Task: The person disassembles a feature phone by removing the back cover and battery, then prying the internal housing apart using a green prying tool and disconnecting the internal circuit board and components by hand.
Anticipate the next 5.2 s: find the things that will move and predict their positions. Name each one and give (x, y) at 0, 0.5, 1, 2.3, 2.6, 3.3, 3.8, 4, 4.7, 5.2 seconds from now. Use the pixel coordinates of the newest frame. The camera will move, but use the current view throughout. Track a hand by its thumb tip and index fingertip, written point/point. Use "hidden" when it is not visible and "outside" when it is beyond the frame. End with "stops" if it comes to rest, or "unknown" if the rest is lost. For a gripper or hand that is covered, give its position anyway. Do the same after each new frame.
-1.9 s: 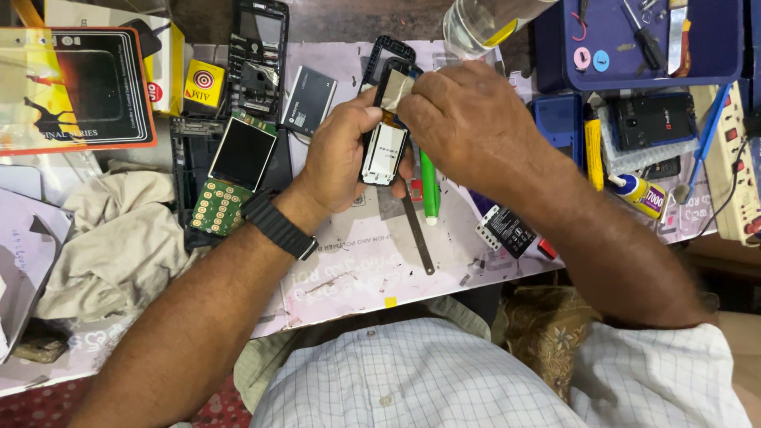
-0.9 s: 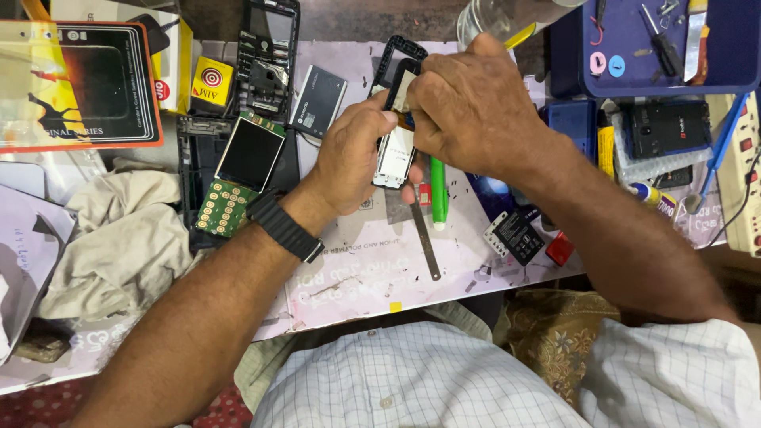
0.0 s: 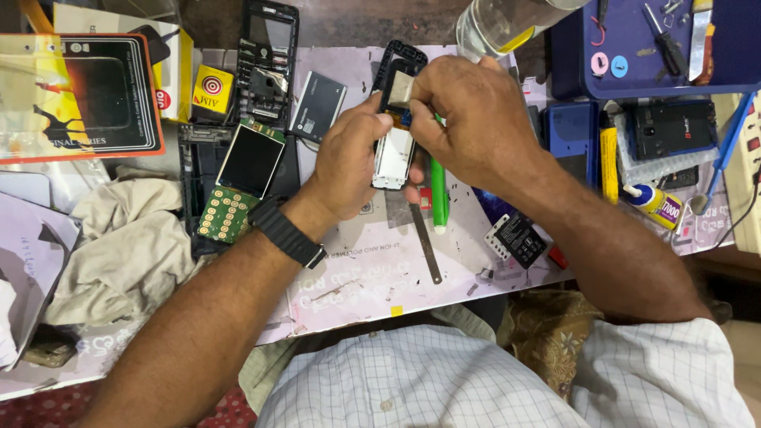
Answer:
opened black feature phone with blue circuit board: (396, 126) (398, 125) (399, 124) (397, 120) (396, 120) (397, 124) (401, 127) (401, 129) (405, 129) (403, 140)
left hand: (384, 115)/(419, 112) (378, 113)/(418, 105) (375, 116)/(421, 101) (370, 93)/(429, 95) (369, 95)/(420, 100) (373, 99)/(414, 93) (392, 116)/(427, 108) (389, 120)/(422, 112) stops
right hand: (413, 109)/(423, 106) (450, 99)/(455, 88) (444, 103)/(453, 74) (433, 121)/(442, 106) (419, 114)/(433, 97) (411, 120)/(419, 97) (413, 111)/(422, 98) (419, 104)/(430, 101) (429, 100)/(435, 100) (421, 107)/(431, 106)

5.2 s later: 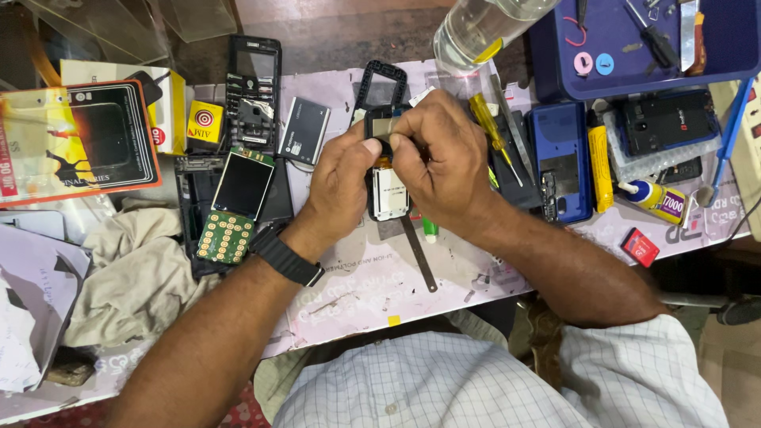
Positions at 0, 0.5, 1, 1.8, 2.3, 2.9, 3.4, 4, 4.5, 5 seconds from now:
small beige foil tape patch: (384, 128) (389, 127) (388, 131) (390, 131) (392, 131) (394, 133) (392, 136) (393, 133) (398, 135) (402, 137)
left hand: (371, 145)/(403, 135) (373, 142)/(403, 132) (368, 143)/(401, 139) (386, 141)/(406, 141) (387, 140)/(397, 149) (376, 131)/(400, 131) (373, 130)/(398, 130) (369, 134)/(400, 132) (390, 136)/(405, 136) (388, 138)/(407, 137)
right hand: (398, 134)/(406, 133) (405, 134)/(411, 135) (406, 148)/(410, 140) (397, 140)/(403, 126) (400, 138)/(408, 133) (406, 132)/(414, 135) (402, 140)/(412, 140) (407, 132)/(411, 137) (394, 135)/(414, 137) (410, 138)/(420, 154)

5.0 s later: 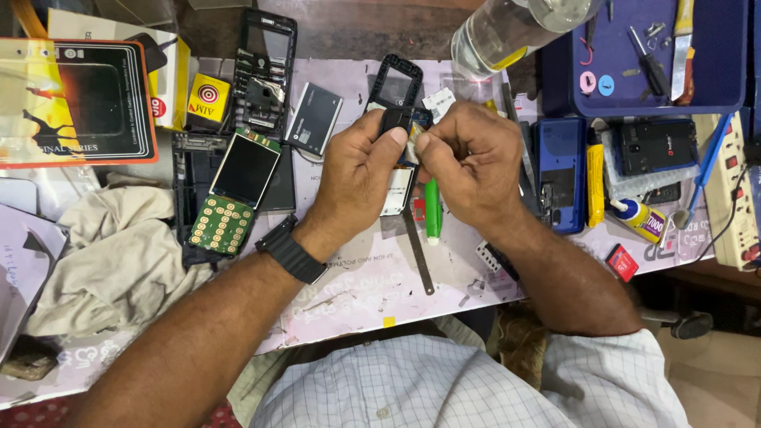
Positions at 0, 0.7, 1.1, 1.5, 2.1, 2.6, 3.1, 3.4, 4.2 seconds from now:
small beige foil tape patch: (415, 134) (408, 142) (396, 131) (408, 139) (411, 138) (403, 141) stops
left hand: (399, 134)/(417, 135) (395, 131)/(413, 132) (379, 122)/(411, 122) (395, 135)/(407, 133) (401, 140)/(407, 141) (381, 143)/(399, 141) (392, 142)/(403, 142) (391, 145)/(399, 145) (393, 147)/(409, 143)
right hand: (425, 136)/(432, 154) (410, 145)/(425, 164) (433, 143)/(449, 144) (397, 169)/(425, 158) (412, 153)/(431, 152) (399, 169)/(419, 152) (414, 148)/(422, 145) (414, 144)/(425, 139) (410, 145)/(419, 135)

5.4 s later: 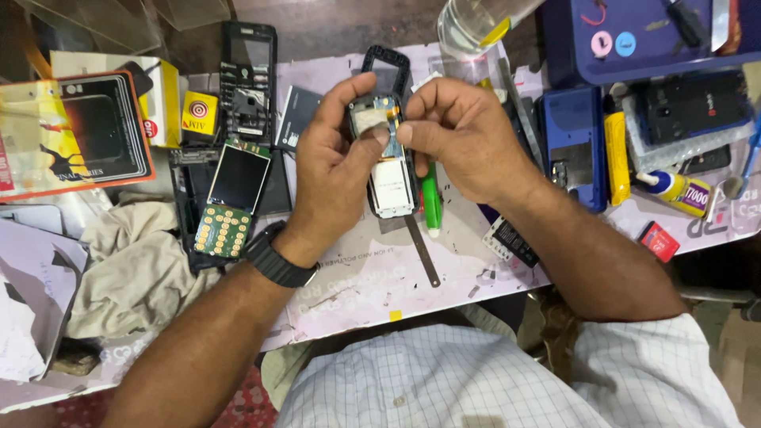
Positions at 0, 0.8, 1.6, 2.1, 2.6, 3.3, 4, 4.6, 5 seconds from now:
small beige foil tape patch: (371, 120) (378, 127) stops
left hand: (381, 133)/(373, 82) (390, 144)/(383, 93) (382, 139)/(380, 132) (387, 147)/(382, 131) (388, 147)/(384, 131) (384, 146)/(378, 132) (382, 144)/(375, 134) (377, 142)/(374, 135) (375, 143)/(372, 136)

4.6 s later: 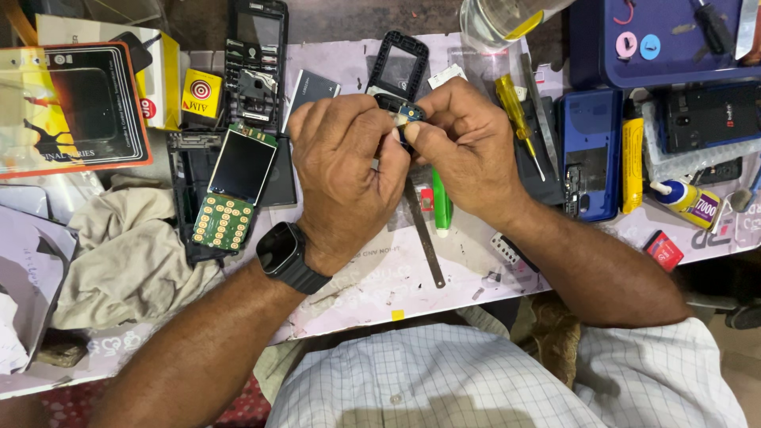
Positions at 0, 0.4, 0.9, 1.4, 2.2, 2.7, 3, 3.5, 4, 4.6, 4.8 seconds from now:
opened black feature phone with blue circuit board: (389, 151) (388, 151) (388, 149) (397, 146) (391, 143) (391, 142) (391, 143) (391, 142) (395, 137) stops
small beige foil tape patch: (401, 121) (400, 121) (400, 119) (409, 115) (406, 116) (406, 115) (405, 115) (401, 114) (391, 106) (342, 50) (343, 61)
left hand: (395, 132)/(393, 125) (393, 133)/(391, 125) (391, 130)/(389, 126) (394, 126)/(394, 120) (396, 126)/(392, 126) (391, 124)/(390, 126) (391, 123)/(391, 123) (388, 121)/(388, 121) (380, 110)/(379, 110) (327, 59)/(329, 64) (332, 62)/(340, 48)
right hand: (416, 127)/(417, 122) (416, 128)/(417, 123) (416, 125)/(421, 120) (424, 121)/(427, 114) (424, 119)/(429, 112) (425, 118)/(428, 111) (422, 117)/(426, 111) (424, 118)/(427, 110) (432, 113)/(435, 105) stops

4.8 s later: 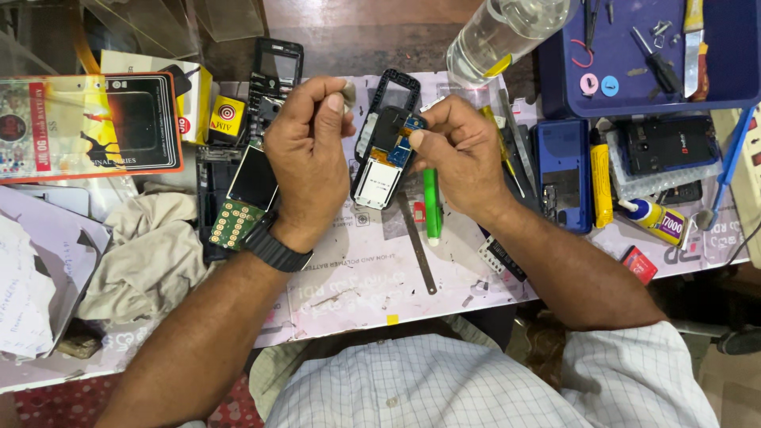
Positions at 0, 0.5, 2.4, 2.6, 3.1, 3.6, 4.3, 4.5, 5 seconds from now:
opened black feature phone with blue circuit board: (386, 157) (384, 160) (392, 169) (389, 171) (383, 157) (381, 155) (368, 140) (361, 136) (363, 147)
left hand: (340, 92)/(346, 82) (345, 92)/(349, 91) (372, 20)/(366, 58) (377, 105)/(381, 133) (373, 135)/(392, 128) (372, 131)/(403, 127) (345, 112)/(390, 123) (337, 113)/(385, 116) (342, 113)/(383, 117)
right hand: (416, 136)/(418, 130) (416, 140)/(419, 134) (423, 144)/(423, 142) (424, 140)/(422, 136) (410, 151)/(408, 123) (413, 142)/(408, 116) (432, 142)/(435, 132) (457, 152)/(460, 143) (418, 189)/(422, 169)

